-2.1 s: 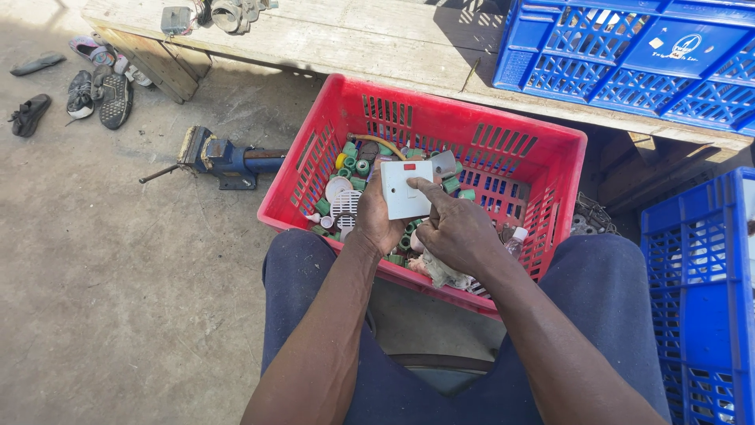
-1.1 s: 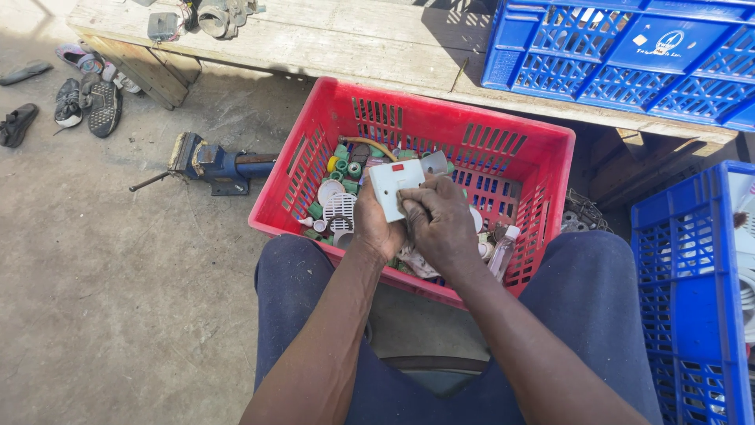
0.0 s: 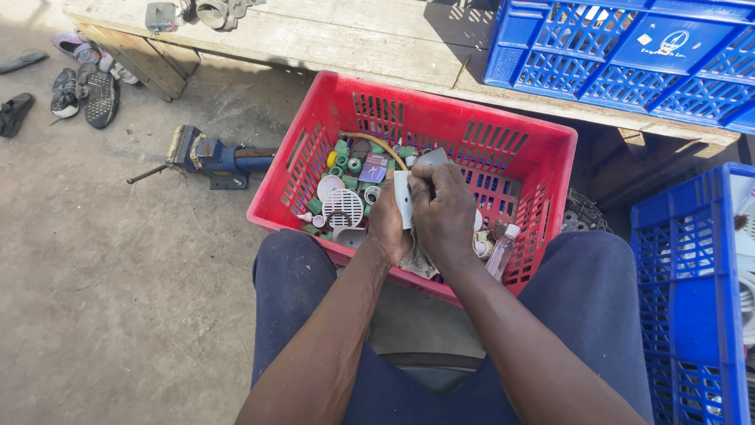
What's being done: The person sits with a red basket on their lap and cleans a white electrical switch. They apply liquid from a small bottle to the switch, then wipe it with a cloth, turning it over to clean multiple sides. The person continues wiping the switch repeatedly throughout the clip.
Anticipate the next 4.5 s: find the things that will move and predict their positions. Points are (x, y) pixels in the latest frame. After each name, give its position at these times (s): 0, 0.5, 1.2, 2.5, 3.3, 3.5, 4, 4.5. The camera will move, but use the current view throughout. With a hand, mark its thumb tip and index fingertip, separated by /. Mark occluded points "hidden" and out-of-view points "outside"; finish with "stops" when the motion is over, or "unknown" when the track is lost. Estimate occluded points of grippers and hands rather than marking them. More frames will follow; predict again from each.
white electrical switch: (403, 198) (402, 202) (404, 177) (395, 185) (384, 193) (377, 188) (416, 211) (399, 205)
dirty beige cloth: (418, 256) (420, 259) (396, 217) (390, 228) (381, 228) (390, 231) (433, 227) (409, 215)
left hand: (391, 175)/(423, 179) (395, 165)/(428, 175) (375, 170)/(414, 170) (385, 165)/(410, 170) (348, 171)/(392, 165) (322, 173)/(390, 157) (393, 190)/(426, 180) (386, 180)/(420, 178)
right hand: (413, 175)/(414, 172) (414, 173)/(412, 158) (389, 196)/(399, 187) (382, 220)/(383, 207) (379, 233)/(377, 219) (391, 218)/(391, 205) (446, 168)/(440, 159) (409, 193)/(410, 185)

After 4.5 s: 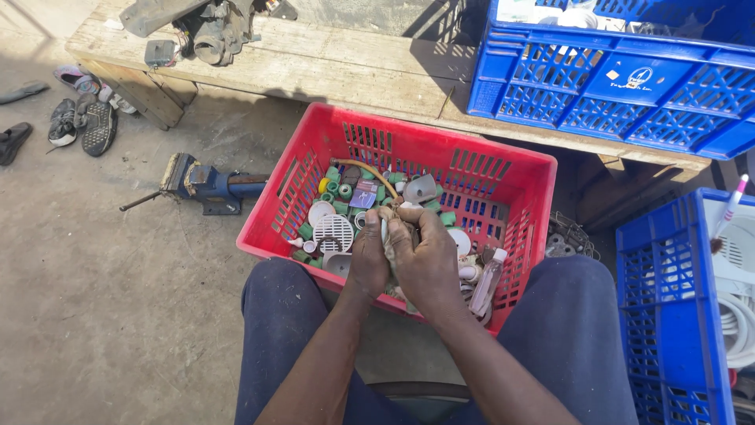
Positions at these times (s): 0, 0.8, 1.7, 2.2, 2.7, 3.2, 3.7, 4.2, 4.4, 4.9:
white electrical switch: (386, 231) (366, 215) (379, 222) (378, 221) (382, 220) (380, 219) stops
dirty beige cloth: (394, 242) (364, 248) (418, 236) (400, 249) (404, 266) (413, 267) (417, 263) (416, 258) (418, 255) (383, 249)
left hand: (372, 207)/(405, 204) (314, 198)/(384, 189) (335, 197)/(389, 194) (338, 193)/(394, 194) (366, 195)/(378, 193) (345, 183)/(349, 174) (326, 194)/(386, 177) (321, 192)/(376, 172) (321, 190)/(372, 171) (333, 193)/(377, 176)
right hand: (394, 220)/(395, 212) (356, 256)/(360, 247) (422, 195)/(421, 181) (400, 215)/(401, 206) (402, 221)/(396, 215) (397, 225)/(402, 214) (397, 225)/(405, 212) (401, 219)/(409, 209) (411, 217)/(417, 208) (376, 230)/(376, 221)

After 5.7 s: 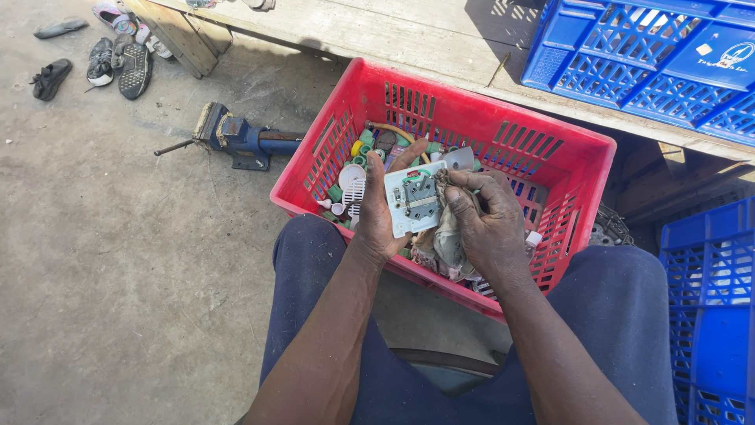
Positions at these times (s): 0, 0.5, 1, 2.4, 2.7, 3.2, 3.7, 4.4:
white electrical switch: (415, 198) (414, 194) (425, 186) (421, 213) (419, 206) (427, 213) (431, 207) (411, 192)
dirty beige cloth: (448, 234) (428, 249) (421, 228) (442, 235) (429, 216) (462, 253) (473, 235) (445, 204)
left hand: (364, 158)/(422, 141) (364, 160)/(410, 144) (402, 168)/(429, 149) (391, 166)/(431, 154) (398, 166)/(428, 149) (404, 170)/(429, 152) (375, 161)/(437, 149) (370, 157)/(398, 144)
right hand: (450, 185)/(454, 172) (438, 211)/(440, 208) (436, 187)/(435, 184) (437, 195)/(427, 189) (427, 197)/(424, 187) (441, 206)/(433, 199) (464, 187)/(465, 178) (441, 219)/(438, 212)

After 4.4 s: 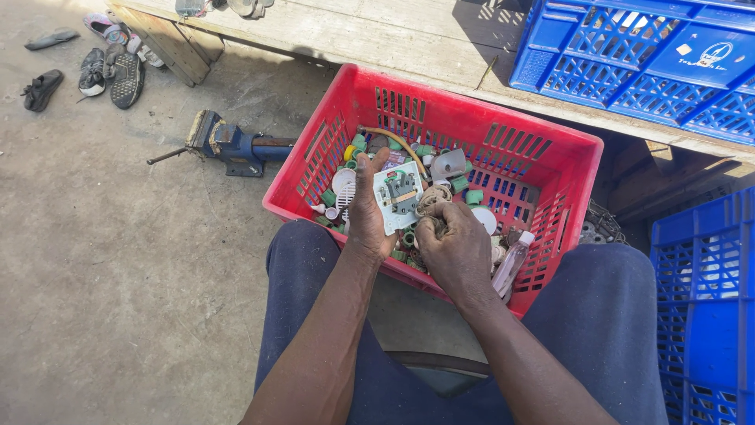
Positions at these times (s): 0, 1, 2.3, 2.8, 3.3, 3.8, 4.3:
white electrical switch: (399, 196) (390, 192) (407, 207) (403, 206) (416, 213) (405, 182) (402, 173)
dirty beige cloth: (432, 207) (398, 240) (444, 221) (455, 239) (462, 221) (443, 220) (443, 220)
small thin screwdriver: (488, 67) (488, 67) (488, 67) (488, 67) (488, 67) (488, 67) (498, 82)
left hand: (356, 162)/(385, 148) (344, 166)/(380, 149) (362, 169)/(406, 150) (358, 165)/(409, 149) (380, 166)/(425, 158) (366, 147)/(405, 136) (379, 136)/(414, 131)
right hand: (428, 222)/(426, 215) (390, 232)/(388, 224) (437, 197)/(440, 191) (465, 201)/(462, 196) (462, 181)/(462, 171) (501, 125)/(498, 121) (514, 93)/(494, 84)

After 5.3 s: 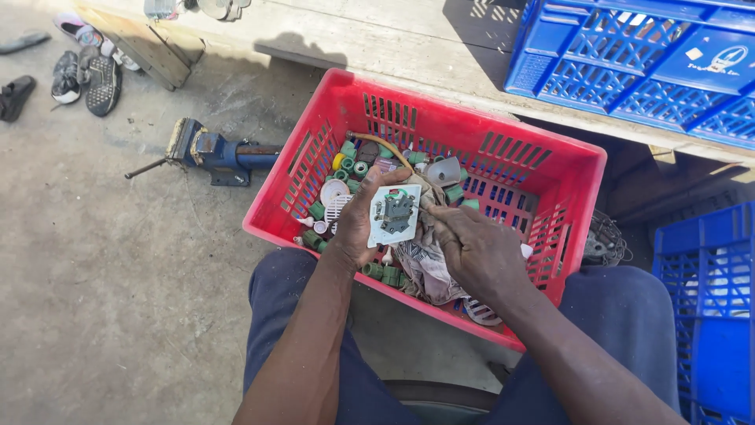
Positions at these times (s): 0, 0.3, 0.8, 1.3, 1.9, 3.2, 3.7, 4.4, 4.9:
white electrical switch: (394, 214) (396, 226) (393, 225) (395, 223) (395, 220) (377, 212) (379, 212) stops
small thin screwdriver: (422, 210) (421, 225) (414, 224) (416, 222) (413, 221) (406, 228) (404, 234) stops
left hand: (373, 173)/(409, 170) (372, 186)/(410, 182) (375, 187)/(411, 180) (374, 187)/(405, 181) (378, 192)/(410, 183) (347, 169)/(386, 179) (355, 169)/(391, 182) (360, 169)/(395, 184) (369, 171)/(397, 191)
right hand: (440, 220)/(429, 207) (428, 230)/(423, 221) (423, 231)/(419, 228) (426, 234)/(425, 228) (429, 241)/(424, 236) (412, 229)/(409, 227) (409, 235)/(412, 237) (409, 235)/(408, 235) (406, 238)/(414, 239)

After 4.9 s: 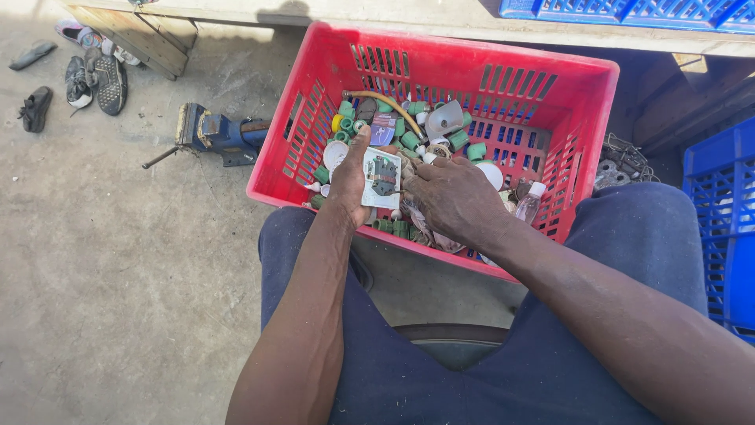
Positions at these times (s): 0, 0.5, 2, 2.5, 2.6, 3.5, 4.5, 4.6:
white electrical switch: (381, 178) (382, 184) (386, 198) stops
small thin screwdriver: (402, 192) (396, 200) (401, 211) (404, 208) stops
left hand: (363, 131)/(396, 149) (370, 135)/(395, 155) (385, 141)/(403, 172) (375, 141)/(398, 169) (381, 140)/(405, 171) stops
right hand: (410, 194)/(419, 195) (406, 208)/(418, 212) (404, 213)/(408, 217) (409, 217)/(412, 214) (409, 208)/(411, 206) (411, 207)/(417, 201) (408, 203)/(413, 201) (403, 203)/(412, 204)

